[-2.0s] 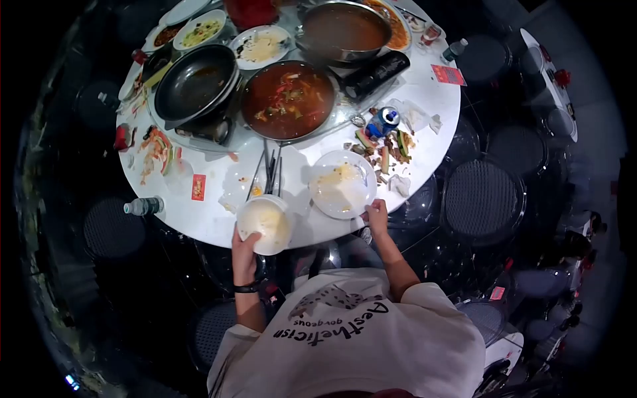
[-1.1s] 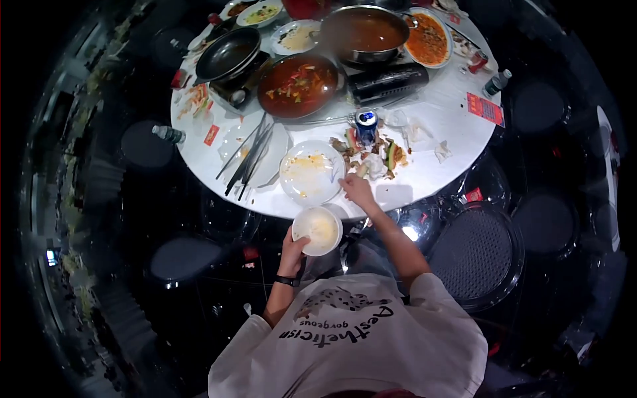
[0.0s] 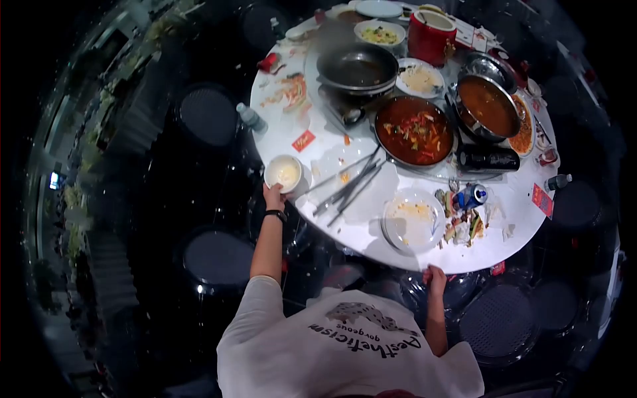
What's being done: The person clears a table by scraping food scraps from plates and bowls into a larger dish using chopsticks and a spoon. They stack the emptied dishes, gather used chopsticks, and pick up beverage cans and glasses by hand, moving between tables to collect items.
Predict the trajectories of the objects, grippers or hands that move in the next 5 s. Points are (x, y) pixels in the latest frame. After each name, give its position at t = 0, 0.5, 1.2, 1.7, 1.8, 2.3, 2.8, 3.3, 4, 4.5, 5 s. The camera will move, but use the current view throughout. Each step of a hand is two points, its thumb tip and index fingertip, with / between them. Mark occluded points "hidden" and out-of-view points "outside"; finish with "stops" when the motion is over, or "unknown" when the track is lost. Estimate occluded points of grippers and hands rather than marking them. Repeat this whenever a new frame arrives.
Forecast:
white bowl with rice residue: (284, 174) (291, 161) stops
left hand: (281, 184)/(274, 175) (274, 181)/(258, 174) (154, 278)/(154, 274) (144, 226)/(146, 221) (139, 207)/(142, 204) (154, 141)/(153, 144) (206, 39)/(208, 39) (232, 11)/(235, 13) outside outside outside
right hand: (433, 264)/(430, 267) (401, 271)/(399, 272) (176, 266)/(172, 266) (133, 208)/(132, 205) (136, 184)/(136, 181) (146, 81)/(145, 80) (202, 33)/(203, 34) (234, 20)/(237, 20) (222, 35)/(220, 41) (309, 9)/(306, 14) (312, 9)/(308, 13)

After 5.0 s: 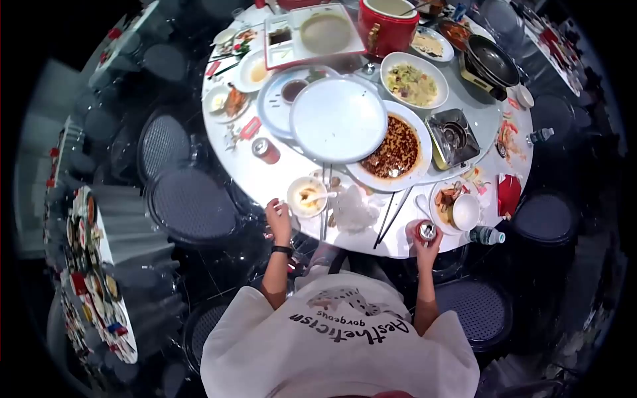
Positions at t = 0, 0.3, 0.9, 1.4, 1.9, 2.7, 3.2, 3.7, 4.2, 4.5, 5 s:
red soda can: (422, 232) (435, 226) (427, 222) (425, 226) (434, 225) (440, 239) (431, 243) (418, 228) stops
pair of black chopsticks: (391, 216) (391, 216) (391, 216) (391, 216) (391, 216) (391, 216) (399, 200) (399, 203) (389, 203) (293, 199) (255, 183)
small white bowl: (466, 212) (466, 212) (466, 212) (466, 212) (466, 212) (466, 212) (466, 212) (466, 212) (466, 210) (424, 200) (301, 181)
left hand: (287, 204)/(279, 199) (279, 192)/(272, 185) (272, 195)/(266, 185) (265, 208)/(259, 199) (273, 234)/(268, 226) (326, 195)/(326, 187) (398, 212)/(399, 203) (394, 214)/(398, 200) (387, 218)/(391, 208) (308, 215)/(304, 208) (276, 201)/(270, 189)
right hand: (413, 235)/(433, 224) (427, 233)/(448, 222) (428, 231)/(434, 211) (412, 229)/(438, 219) (424, 235)/(445, 219) (427, 245)/(452, 234) (420, 245)/(441, 237) (428, 240)/(439, 228) (467, 226)/(462, 226) (444, 218)/(440, 209) (320, 195)/(305, 173)

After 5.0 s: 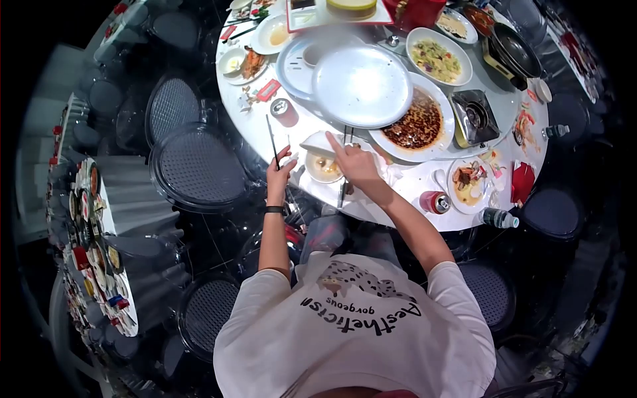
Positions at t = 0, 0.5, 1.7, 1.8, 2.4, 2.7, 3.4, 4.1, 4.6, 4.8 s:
pair of black chopsticks: (273, 143) (251, 141) (260, 143) (265, 152) (318, 146) (360, 181) (268, 142) (259, 143) (243, 156) (293, 147)
small white bowl: (320, 144) (287, 153) stops
sauce-stained white bowl: (324, 165) (324, 165) (324, 165) (324, 165) (339, 160) (373, 164) (297, 154) (286, 151) stops
stained white ceramic spoon: (333, 158) (329, 156) (363, 166) (366, 167) (411, 198) (423, 213) (385, 196) (290, 159) (290, 153) (290, 153)
left hand: (295, 163)/(288, 150) (261, 160)/(261, 163) (269, 157)/(263, 156) (272, 157)/(264, 157) (320, 162)/(314, 163) (355, 173)/(362, 170) (281, 163)/(279, 157) (271, 152)/(267, 153) (257, 155)/(258, 153) (300, 160)/(300, 160)
right hand: (343, 158)/(330, 134) (333, 153)/(333, 142) (367, 182)/(370, 183) (371, 183)/(373, 184) (411, 221)/(412, 223) (423, 236)/(424, 238) (394, 219)/(394, 219) (296, 166)/(305, 170) (342, 179)/(352, 180) (345, 185)/(351, 187)

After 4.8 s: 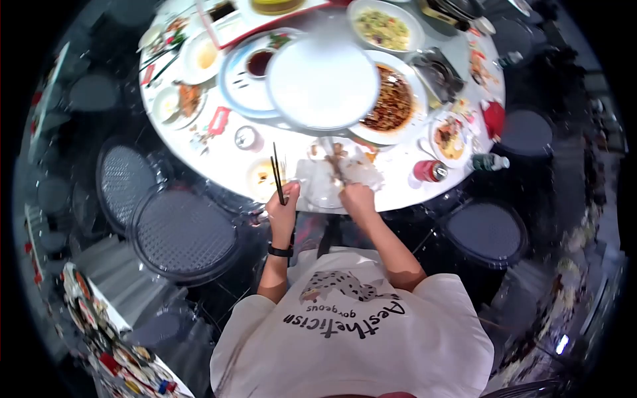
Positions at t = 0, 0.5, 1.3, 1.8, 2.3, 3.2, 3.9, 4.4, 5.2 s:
pair of black chopsticks: (278, 176) (292, 194) (249, 202) (190, 189) (145, 116) (241, 174) (165, 136) (136, 116) (123, 180)
pair of black chopsticks: (335, 167) (305, 197) (256, 206) (198, 193) (148, 118) (243, 176) (169, 138) (139, 119) (127, 182)
small white bowl with pale residue: (167, 103) (167, 103) (167, 103) (167, 103) (167, 106) (265, 180) (261, 173) stops
white ceramic spoon: (425, 146) (428, 145) (425, 135) (262, 176) (255, 170) hidden hidden hidden hidden
white plate with blue flower motif: (180, 104) (180, 104) (180, 104) (180, 104) (180, 104) (180, 104) (181, 103) (145, 110) (140, 146)
left hand: (293, 188)/(291, 186) (291, 175)/(311, 175) (252, 188)/(258, 191) (177, 165)/(185, 166) (157, 116)/(162, 119) (250, 193)/(244, 189) (170, 122)/(168, 127) (142, 121)/(138, 119) (132, 168)/(130, 167)
right hand: (344, 191)/(350, 190) (438, 151)/(437, 147) (429, 142)/(429, 135) (268, 185)/(261, 181) (273, 179)/(272, 170) (297, 182)/(299, 175) (292, 166)/(297, 158) (297, 165)/(298, 161) (277, 169)/(272, 159)

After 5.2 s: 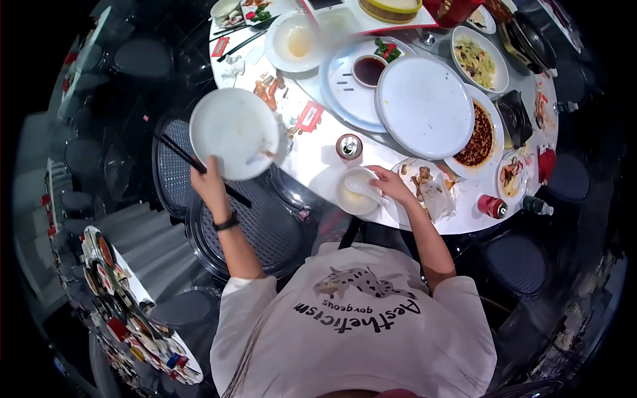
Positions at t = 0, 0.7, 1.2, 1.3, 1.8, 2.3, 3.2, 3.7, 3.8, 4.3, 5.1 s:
pair of black chopsticks: (200, 168) (236, 273) (260, 260) (259, 252) (241, 244) (319, 242) (487, 276) (432, 321) (418, 326) (380, 323) (320, 312)
pair of black chopsticks: (203, 170) (240, 273) (264, 263) (263, 253) (247, 247) (323, 247) (487, 278) (434, 322) (420, 325) (383, 323) (322, 313)
white plate with blue flower motif: (234, 134) (299, 243) (317, 231) (320, 222) (319, 215) (394, 226) (522, 267) (478, 288) (461, 290) (422, 296) (360, 289)
white plate with blue flower motif: (420, 192) (420, 192) (423, 214) (422, 214) (415, 211) (457, 234) (506, 254) (455, 280) (439, 282) (404, 285) (353, 275)
sauce-stained white floral plate: (512, 177) (512, 177) (512, 177) (512, 177) (512, 177) (512, 177) (512, 177) (513, 190) (518, 193) (507, 201) (436, 192)
left hand: (214, 156)/(211, 153) (267, 264)/(262, 258) (269, 244)/(265, 238) (269, 236)/(266, 228) (259, 231)/(253, 215) (335, 232)/(331, 222) (502, 273)/(492, 255) (441, 310)/(429, 296) (424, 313)/(413, 303) (390, 317)/(377, 306) (336, 303)/(324, 290)
right hand: (372, 183)/(367, 171) (405, 233)/(398, 235) (435, 239)/(427, 228) (439, 242)/(429, 232) (427, 240)/(419, 233) (479, 268)/(474, 253) (532, 232)/(525, 229) (516, 213)/(515, 208) (521, 216)/(520, 210) (530, 226)/(526, 217) (462, 219)/(464, 217)

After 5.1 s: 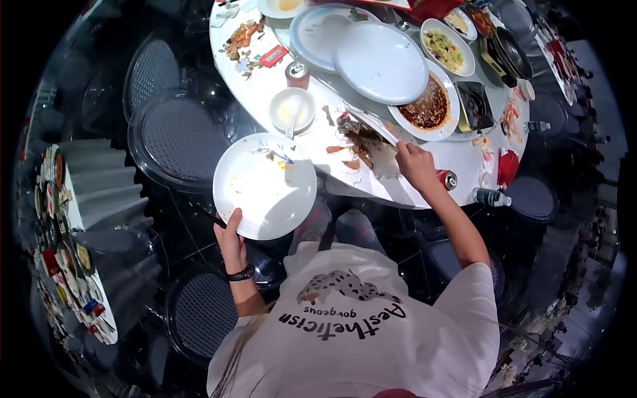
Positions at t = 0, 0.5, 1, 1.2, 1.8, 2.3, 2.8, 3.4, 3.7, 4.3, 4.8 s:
pair of black chopsticks: (218, 221) (218, 195) (330, 157) (326, 151) (315, 145) (246, 114) (263, 114) (428, 231) (500, 270) (561, 223) (574, 190)
pair of black chopsticks: (220, 223) (221, 198) (332, 164) (329, 157) (317, 149) (247, 118) (263, 119) (426, 235) (497, 273) (560, 225) (573, 192)
small white bowl: (293, 111) (293, 111) (293, 111) (293, 111) (293, 111) (293, 111) (294, 131) (441, 232) (501, 268) (557, 224) (572, 183)
sauce-stained white bowl: (293, 109) (293, 109) (293, 109) (293, 109) (293, 109) (293, 109) (294, 129) (444, 233) (503, 269) (559, 225) (574, 183)
small white bowl with pale residue: (292, 107) (292, 107) (292, 107) (292, 107) (292, 107) (292, 107) (292, 128) (443, 230) (504, 268) (560, 224) (576, 182)
white plate with blue flower motif: (265, 188) (285, 185) (361, 171) (348, 162) (366, 158) (400, 170) (489, 249) (497, 332) (509, 328) (546, 288) (570, 223)
white plate with blue flower motif: (265, 185) (286, 182) (364, 168) (351, 160) (370, 157) (404, 169) (495, 251) (498, 334) (511, 330) (547, 288) (571, 224)
sauce-stained white floral plate: (373, 124) (388, 129) (404, 134) (412, 145) (386, 160) (411, 166) (503, 255) (503, 337) (514, 332) (550, 289) (573, 224)
left hand: (237, 210)/(231, 199) (254, 204)/(249, 192) (340, 176)/(334, 168) (332, 168)/(326, 163) (335, 166)/(337, 162) (268, 113)/(265, 115) (279, 133)/(277, 131) (434, 236)/(431, 227) (502, 268)/(500, 268) (559, 225)/(557, 225) (575, 185)/(572, 184)
right hand: (399, 154)/(401, 149) (409, 154)/(414, 152) (426, 162)/(433, 169) (434, 184)/(440, 186) (413, 189)/(415, 175) (422, 198)/(420, 179) (487, 281)/(488, 267) (490, 354)/(491, 347) (505, 345)/(505, 339) (545, 299)/(544, 296) (572, 234)/(571, 232)

